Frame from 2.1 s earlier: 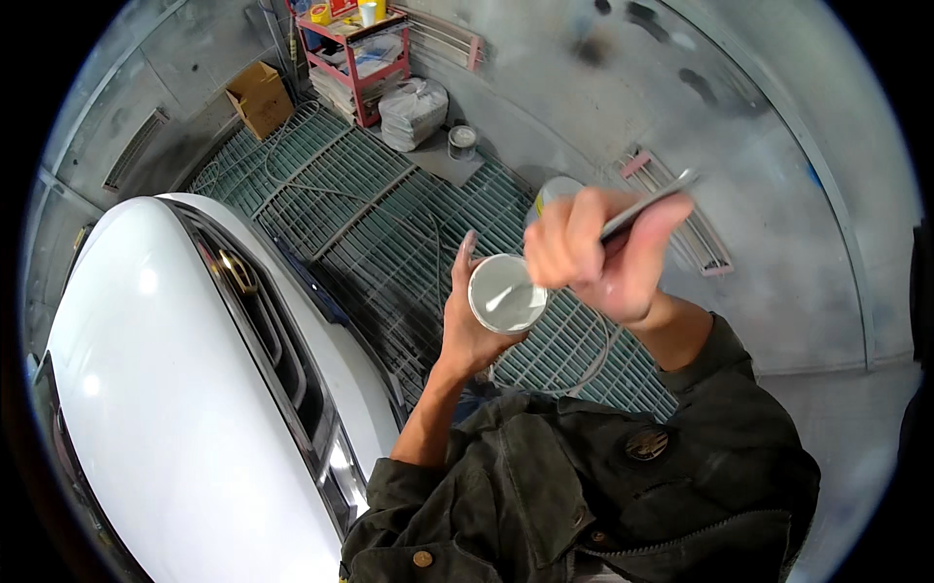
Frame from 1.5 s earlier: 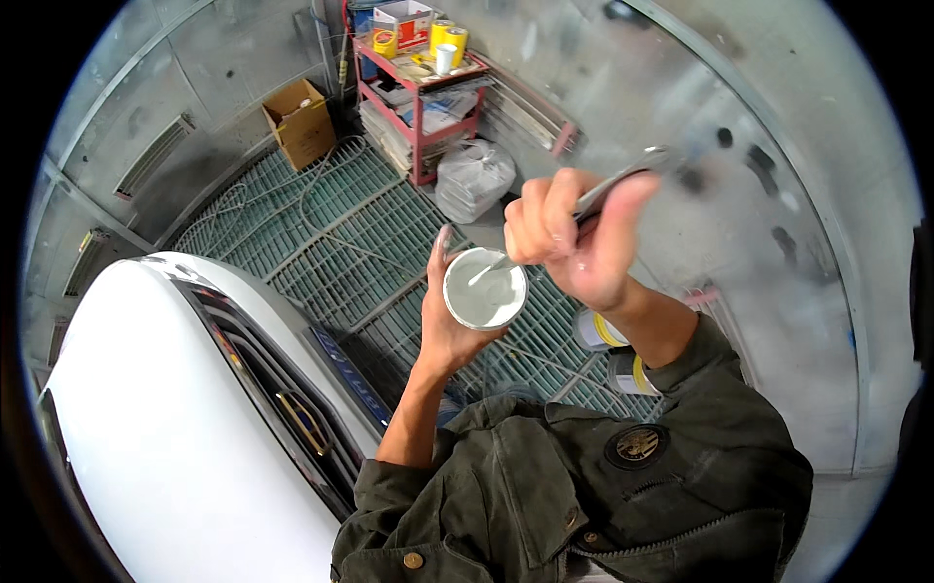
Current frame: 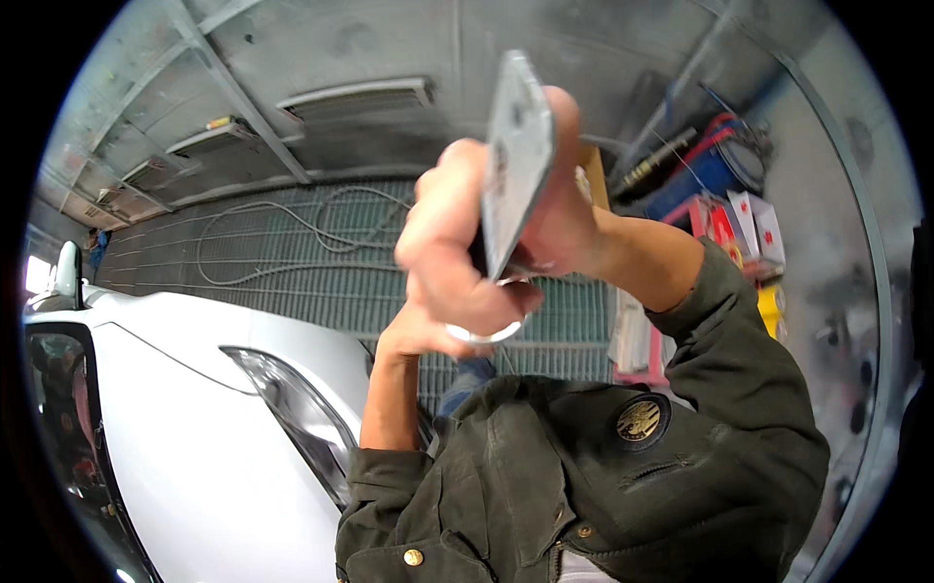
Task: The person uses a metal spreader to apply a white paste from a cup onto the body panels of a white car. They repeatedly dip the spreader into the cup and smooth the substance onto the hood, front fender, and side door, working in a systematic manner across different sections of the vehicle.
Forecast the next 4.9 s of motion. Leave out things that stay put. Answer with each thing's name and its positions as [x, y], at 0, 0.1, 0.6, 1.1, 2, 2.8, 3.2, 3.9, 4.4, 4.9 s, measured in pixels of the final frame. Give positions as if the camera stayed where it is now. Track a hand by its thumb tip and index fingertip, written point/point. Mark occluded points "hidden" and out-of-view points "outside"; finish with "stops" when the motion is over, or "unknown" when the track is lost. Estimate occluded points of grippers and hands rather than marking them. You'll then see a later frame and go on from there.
plastic cup of white paint: [483, 331] [453, 290] [241, 159] [202, 137] [129, 202] [124, 256] [124, 282] [125, 298] stops
flat metal stirring stick: [508, 204] [305, 129] [210, 89] [163, 89] [106, 193] [102, 254] [99, 289] [96, 304] [103, 307] [92, 319]
left hand: [506, 337]/[495, 241] [440, 311]/[446, 211] [261, 158]/[220, 149] [218, 127]/[179, 150] [135, 187]/[119, 221] [125, 242]/[122, 273] [122, 270]/[124, 299] [124, 288]/[126, 310] stops
right hand: [567, 62]/[506, 310] [312, 21]/[359, 227] [202, 52]/[210, 99] [160, 73]/[166, 100] [107, 194]/[106, 198] [103, 250]/[102, 255] [101, 283]/[102, 285] [99, 299]/[100, 302] [105, 302]/[105, 304] [86, 319]/[89, 325]

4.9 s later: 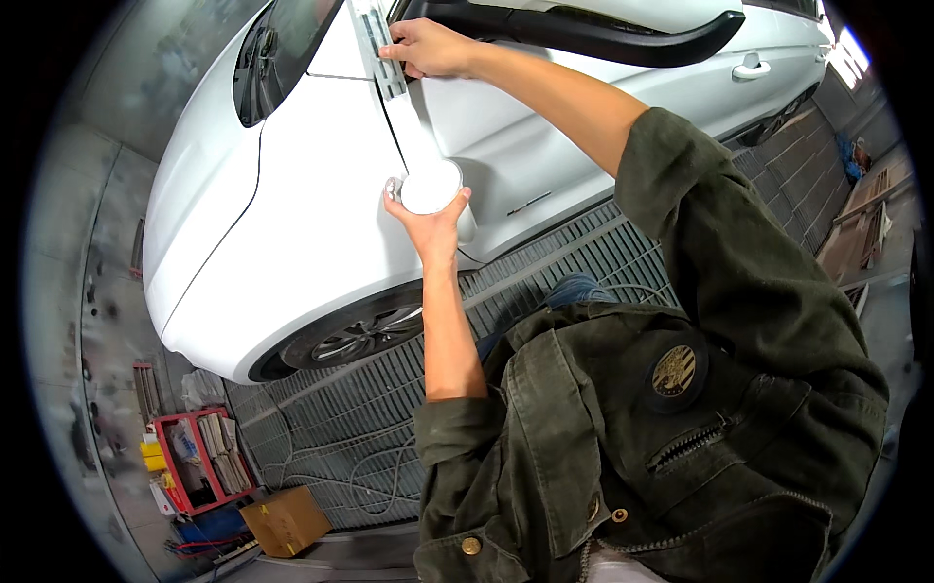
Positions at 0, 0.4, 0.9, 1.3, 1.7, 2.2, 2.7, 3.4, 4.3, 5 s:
plastic cup of white paint: [430, 188] [427, 190] [422, 194] [420, 191] [423, 187] [429, 196] [420, 218] [401, 313] [780, 272] [862, 240]
flat metal stirring stick: [387, 73] [380, 73] [380, 110] [376, 89] [378, 81] [391, 85] [374, 126] [323, 257] [813, 251] [894, 245]
left hand: [467, 192]/[391, 184] [465, 193]/[392, 185] [461, 195]/[391, 185] [454, 194]/[388, 182] [458, 192]/[391, 182] [465, 204]/[395, 189] [461, 227]/[394, 202] [431, 320]/[344, 283] [813, 271]/[796, 194] [685, 189]/[675, 194]
right hand: [377, 54]/[383, 59] [370, 52]/[378, 58] [390, 124]/[405, 116] [371, 82]/[387, 83] [369, 70]/[382, 73] [383, 73]/[391, 77] [393, 138]/[402, 132] [461, 272]/[418, 228] [768, 278]/[784, 252] [845, 231]/[860, 226]

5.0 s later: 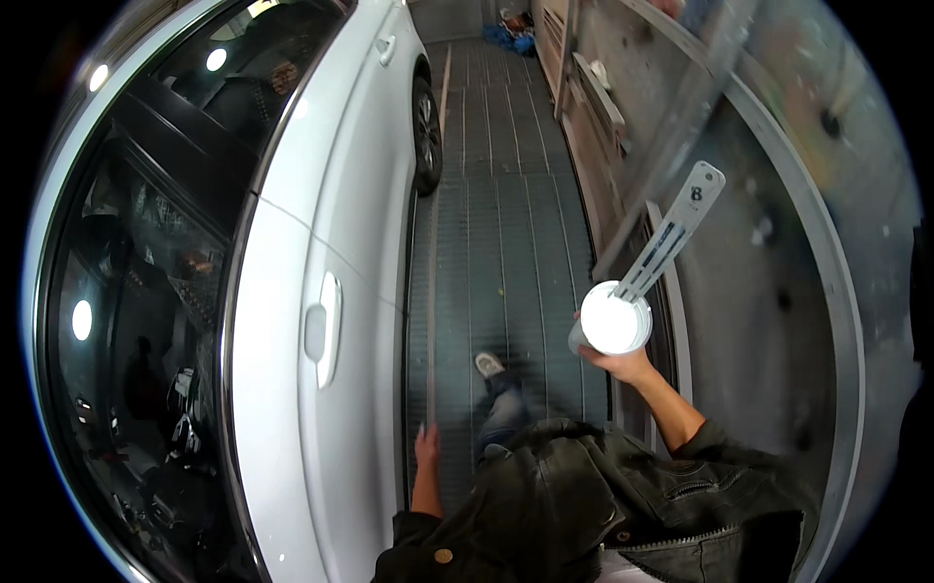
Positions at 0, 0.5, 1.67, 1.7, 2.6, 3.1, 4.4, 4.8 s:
plastic cup of white paint: [613, 321] [503, 178] [370, 224] [372, 225] [365, 231] [352, 230] stops
flat metal stirring stick: [664, 240] [520, 112] [294, 204] [294, 207] [315, 175] [294, 171] [305, 192] [309, 198]
left hand: [434, 427]/[434, 426] [471, 397]/[471, 402] [411, 216]/[388, 232] [412, 215]/[389, 231] [392, 222]/[367, 240] [377, 222]/[349, 244] [371, 223]/[347, 244] [369, 221]/[346, 241]
right hand: [581, 356]/[596, 302] [491, 208]/[494, 161] [405, 208]/[362, 200] [408, 207]/[364, 201] [333, 179]/[330, 182] [311, 183]/[311, 184] [300, 183]/[299, 187] [303, 193]/[297, 201]

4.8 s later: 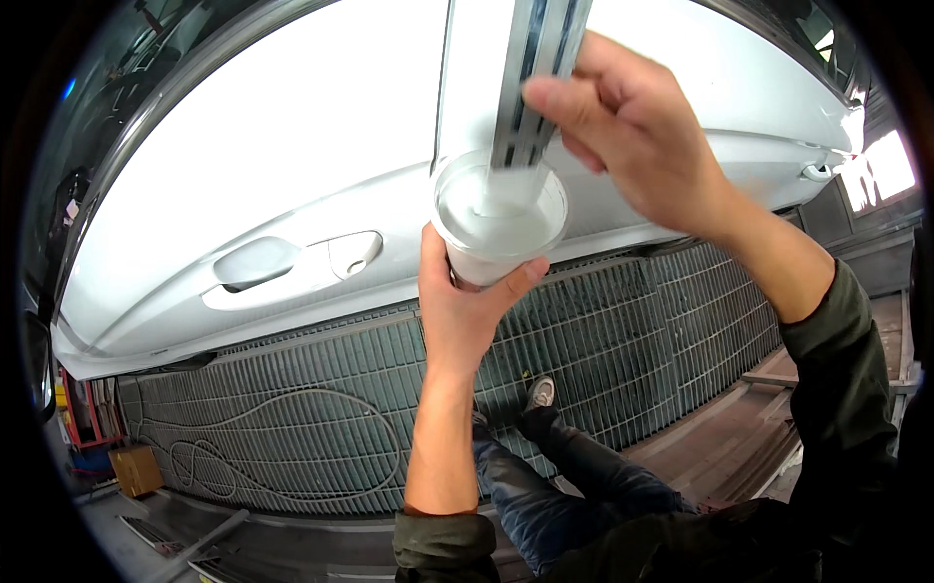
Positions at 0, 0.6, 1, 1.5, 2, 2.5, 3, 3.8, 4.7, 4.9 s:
plastic cup of white paint: [498, 219] [491, 222] [478, 224] [469, 217] [459, 217] [455, 217] [459, 225] [473, 230] [414, 449] [403, 477]
flat metal stirring stick: [533, 87] [528, 85] [518, 88] [517, 47] outside outside [478, 86] [559, 18] [300, 386] [272, 440]
left hand: [541, 261]/[480, 214] [536, 262]/[468, 206] [531, 262]/[465, 207] [524, 258]/[457, 207] [514, 255]/[447, 207] [511, 258]/[443, 209] [515, 255]/[453, 210] [524, 272]/[460, 217] [475, 456]/[398, 410] [461, 483]/[386, 434]
right hand: [538, 63]/[512, 57] [540, 68]/[546, 76] [526, 77]/[560, 108] outside outside outside [493, 137]/[522, 145] outside/[569, 8] [502, 182]/[453, 68] [461, 169]/[411, 42]

